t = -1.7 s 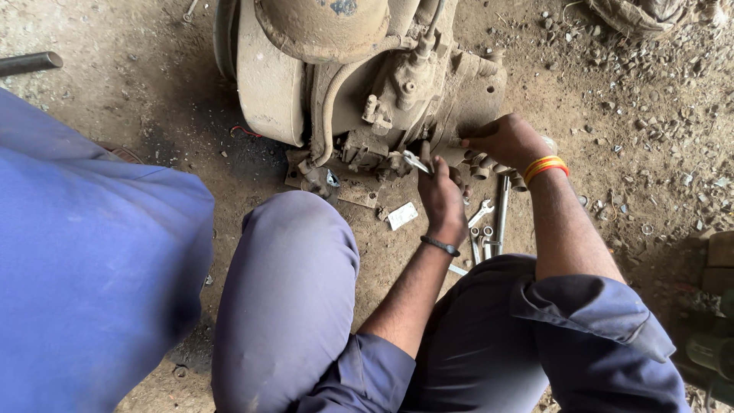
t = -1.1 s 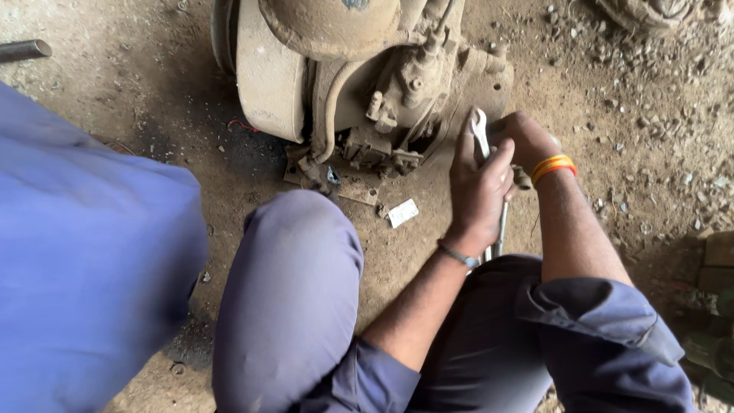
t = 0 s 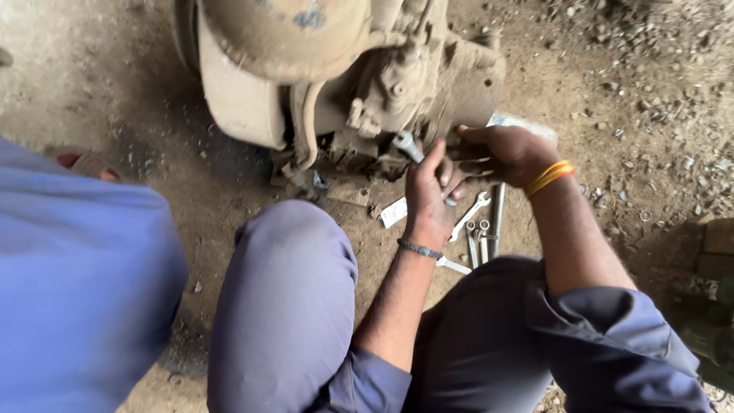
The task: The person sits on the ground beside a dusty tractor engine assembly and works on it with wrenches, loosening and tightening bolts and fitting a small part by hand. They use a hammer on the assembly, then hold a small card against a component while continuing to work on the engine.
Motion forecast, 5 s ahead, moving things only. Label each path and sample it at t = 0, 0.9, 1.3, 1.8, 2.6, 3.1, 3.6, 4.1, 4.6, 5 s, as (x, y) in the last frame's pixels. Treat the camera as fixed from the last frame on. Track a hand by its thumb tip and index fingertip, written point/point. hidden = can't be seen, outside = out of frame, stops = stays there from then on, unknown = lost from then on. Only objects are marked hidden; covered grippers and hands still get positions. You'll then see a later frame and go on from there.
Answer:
silver open-end wrench: (422, 164) (419, 169) (418, 167) (418, 168) (419, 168) (421, 167) (421, 172) (421, 176) (427, 181) (451, 167)
small dark bolt: hidden hidden hidden hidden hidden hidden hidden hidden (462, 139) (482, 117)
left hand: (440, 143)/(437, 159) (427, 146)/(433, 151) (427, 146)/(434, 153) (427, 146)/(434, 152) (428, 149)/(428, 139) (428, 150)/(426, 136) (420, 132)/(428, 148) (429, 153)/(438, 168) (448, 175)/(449, 185) (465, 171)/(473, 171)
right hand: (462, 132)/(455, 148) (458, 137)/(450, 146) (461, 134)/(451, 147) (466, 132)/(456, 147) (468, 134)/(459, 146) (467, 133)/(458, 147) (468, 132)/(462, 145) (459, 128)/(453, 148) (477, 136)/(471, 145) (508, 117)/(499, 124)

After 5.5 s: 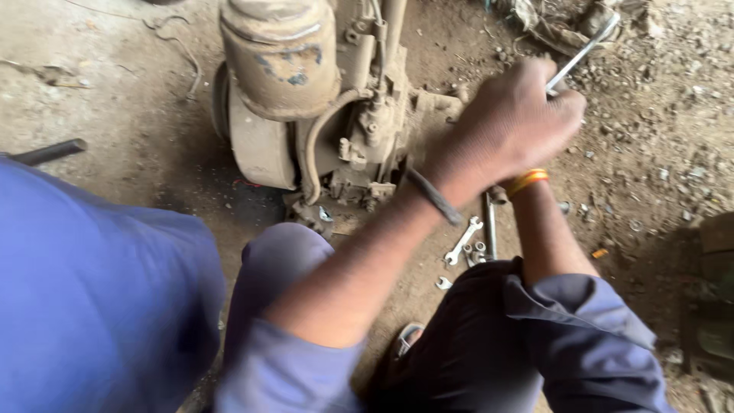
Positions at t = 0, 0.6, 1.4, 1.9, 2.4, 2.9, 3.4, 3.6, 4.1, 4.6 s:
silver open-end wrench: (565, 70) (428, 102) (435, 103) (427, 76) (443, 68) (443, 78) (448, 87) (458, 85) (452, 81) (443, 75)
small dark bolt: hidden hidden hidden (472, 100) (485, 86) (503, 84) (499, 112) (502, 127) stops
left hand: (555, 110)/(538, 125) (418, 132)/(421, 141) (433, 122)/(429, 119) (445, 84)/(444, 81) (462, 79)/(469, 67) (460, 88)/(469, 78) (468, 99)/(463, 98) (472, 89)/(472, 100) (474, 86)/(470, 103) (461, 91)/(468, 89)
right hand: (472, 115)/(467, 118) (473, 109)/(486, 107) (479, 104)/(487, 106) (488, 108)/(486, 107) (481, 99)/(489, 82) (502, 93)/(505, 79) (478, 109)/(490, 83) (469, 111)/(482, 76) (469, 104)/(483, 81) (468, 107)/(481, 83)

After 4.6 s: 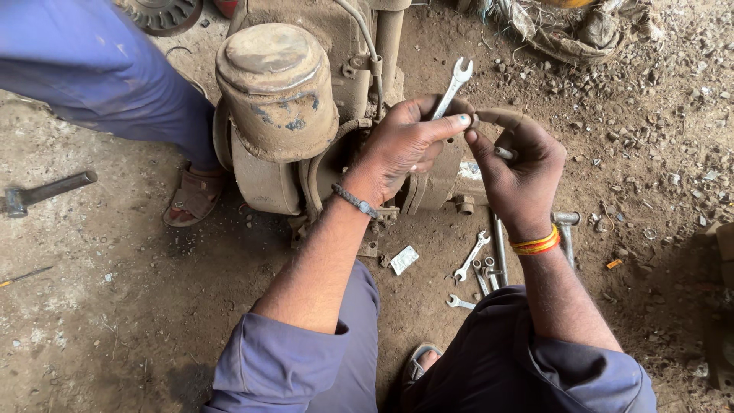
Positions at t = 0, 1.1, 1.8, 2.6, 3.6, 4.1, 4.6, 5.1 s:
silver open-end wrench: (443, 106) (447, 100) (403, 121) (384, 157) (387, 127) (393, 128) (379, 129) (384, 132)
small dark bolt: (503, 153) (477, 125) (500, 113) (469, 113) (431, 145) (428, 147) (421, 147) (422, 150)
left hand: (461, 121)/(469, 117) (460, 109)/(465, 117) (397, 138)/(400, 123) (366, 155)/(378, 138) (406, 132)/(409, 146) (414, 142)/(417, 136) (408, 137)/(403, 147) (413, 144)/(405, 147)
right hand: (469, 134)/(481, 111) (488, 130)/(489, 125) (502, 120)/(504, 113) (474, 122)/(474, 110) (436, 155)/(435, 142) (437, 153)/(439, 147) (433, 151)/(428, 151) (432, 154)/(429, 155)

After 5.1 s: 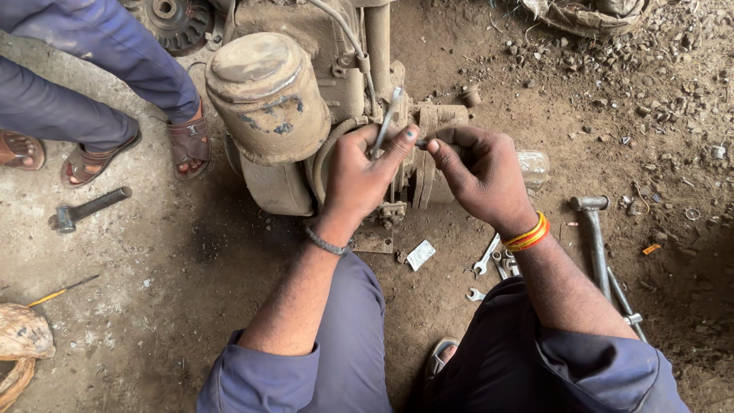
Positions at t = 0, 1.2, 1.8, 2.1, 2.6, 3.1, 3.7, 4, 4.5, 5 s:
silver open-end wrench: (383, 128) (408, 133) (507, 152) (502, 154) (446, 140) (438, 141) (625, 77) (574, 67) (499, 123) (530, 126)
small dark bolt: (422, 143) hidden hidden hidden (419, 260) stops
left hand: (413, 138)/(406, 141) (441, 145)/(429, 145) (528, 166)/(501, 170) (496, 182)/(496, 158) (444, 154)/(439, 163) (436, 154)/(428, 151) (463, 228)/(456, 222) (458, 238)/(455, 228) (455, 226)/(449, 221) (459, 240)/(456, 227)
right hand: (432, 147)/(430, 148) (455, 145)/(448, 154) (539, 165)/(532, 177) (510, 183)/(505, 186) (459, 156)/(460, 144) (472, 124)/(468, 141) (524, 100)/(503, 112) (496, 113)/(491, 123) (493, 143)/(490, 151) (524, 91)/(516, 95)

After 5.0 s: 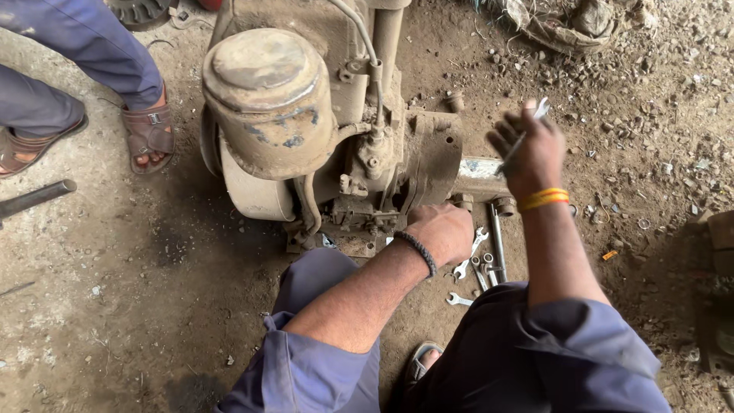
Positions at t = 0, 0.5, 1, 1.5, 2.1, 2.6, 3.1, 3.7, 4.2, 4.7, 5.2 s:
silver open-end wrench: (520, 140) (457, 125) (458, 133) (487, 112) (439, 150) (416, 258) (416, 258) (419, 249) (437, 264) stops
left hand: (450, 251)/(446, 237) (441, 255)/(439, 241) (450, 253)/(448, 241) (439, 240)/(437, 229) (441, 244)/(442, 234) (432, 218)/(428, 208) (424, 206)/(418, 192) (418, 207)/(417, 154) (478, 201)/(472, 195) (472, 203)/(459, 182) (387, 212)/(376, 174)
right hand: (518, 107)/(510, 109) (455, 130)/(452, 124) (451, 125)/(455, 126) (486, 118)/(483, 120) (469, 135)/(469, 145) (450, 157)/(447, 156) (423, 235)/(431, 239) (412, 247)/(423, 255) (444, 262)/(448, 272) (442, 242)/(442, 254) (387, 234)/(389, 238)

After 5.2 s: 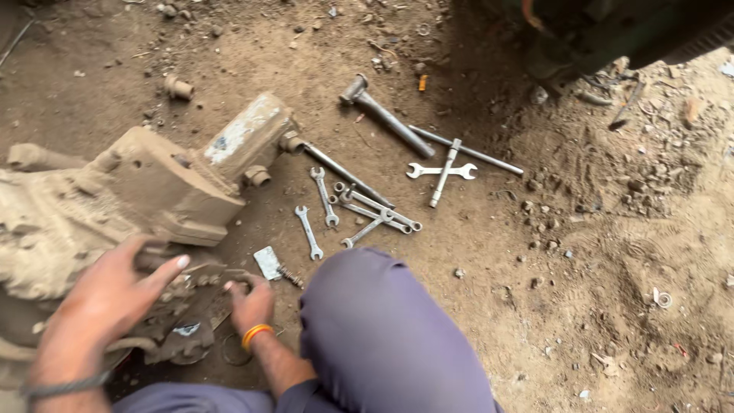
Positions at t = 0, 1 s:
left hand: (183, 260)/(145, 237) (185, 281)/(160, 261)
right hand: (220, 268)/(233, 264) (232, 275)/(241, 282)

